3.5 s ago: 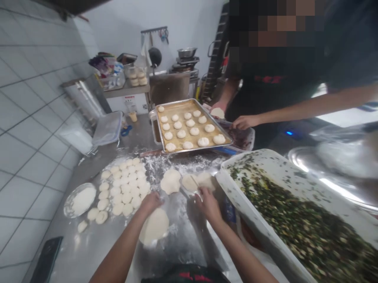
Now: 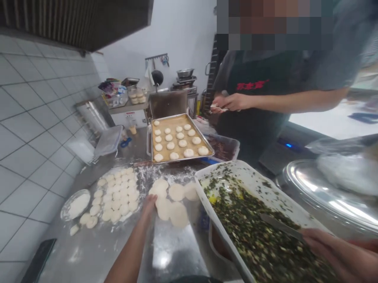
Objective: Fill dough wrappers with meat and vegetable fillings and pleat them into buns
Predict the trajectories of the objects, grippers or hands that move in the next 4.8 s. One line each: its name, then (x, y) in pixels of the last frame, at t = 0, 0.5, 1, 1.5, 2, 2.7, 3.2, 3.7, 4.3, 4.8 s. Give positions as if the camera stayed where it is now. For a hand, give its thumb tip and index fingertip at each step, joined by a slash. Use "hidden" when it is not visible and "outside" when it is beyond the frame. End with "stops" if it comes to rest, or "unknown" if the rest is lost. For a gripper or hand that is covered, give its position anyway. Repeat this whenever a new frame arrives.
metal filling spatula: hidden (299, 242) (302, 254) (304, 267) (315, 254) (315, 265) (315, 272) (291, 235) (306, 258) (279, 248)
round dough wrapper: (158, 191) (159, 190) (148, 192) (172, 192) (231, 226) (232, 228) (227, 226) (261, 239) (251, 236) (246, 227)

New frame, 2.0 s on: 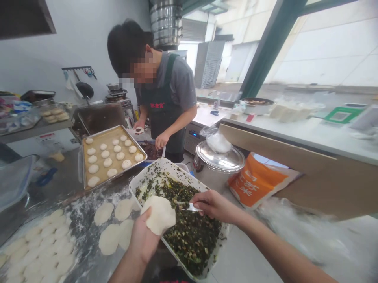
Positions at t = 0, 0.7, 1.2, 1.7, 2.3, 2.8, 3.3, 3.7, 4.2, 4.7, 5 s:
metal filling spatula: (189, 207) (193, 212) (196, 216) (179, 201) (184, 213) (173, 216) (179, 224) (179, 203) (173, 234) (176, 217) (167, 222)
round dough wrapper: (158, 215) (158, 216) (155, 216) (175, 212) (170, 214) (166, 209) (174, 217) (168, 212) (164, 207) (173, 217) (167, 212)
left hand: (154, 206)/(159, 199) (151, 206)/(156, 201) (147, 208)/(152, 201) (162, 200)/(171, 198) (157, 200)/(165, 199) (152, 199)/(162, 195) (161, 202)/(173, 202) (153, 201)/(164, 197) (153, 199)/(162, 195) (157, 203)/(170, 202) (153, 201)/(163, 199)
right hand: (195, 204)/(194, 209) (207, 209)/(201, 210) (200, 214)/(196, 217) (196, 210)/(184, 203) (208, 219)/(191, 213) (200, 217)/(181, 213) (196, 219)/(192, 226) (185, 217)/(189, 219) (180, 239)/(182, 241) (187, 213)/(196, 224) (177, 230)/(173, 225)

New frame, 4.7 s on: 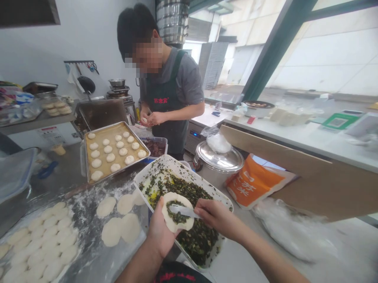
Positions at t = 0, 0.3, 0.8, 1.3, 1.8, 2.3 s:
metal filling spatula: (184, 211) (176, 214) (191, 213) (203, 212) (189, 200) (186, 207)
round dough wrapper: (178, 211) (173, 207) (166, 208) (162, 207) (179, 207) (176, 206)
left hand: (165, 197)/(177, 197) (161, 195)/(171, 193) (156, 199)/(161, 192) (154, 198)/(159, 191) (170, 194)/(177, 192) (167, 192)/(174, 192)
right hand: (195, 207)/(204, 218) (186, 222)/(182, 218) (220, 199)/(217, 202) (207, 209)/(205, 213) (206, 206)/(194, 202) (212, 218)/(194, 209)

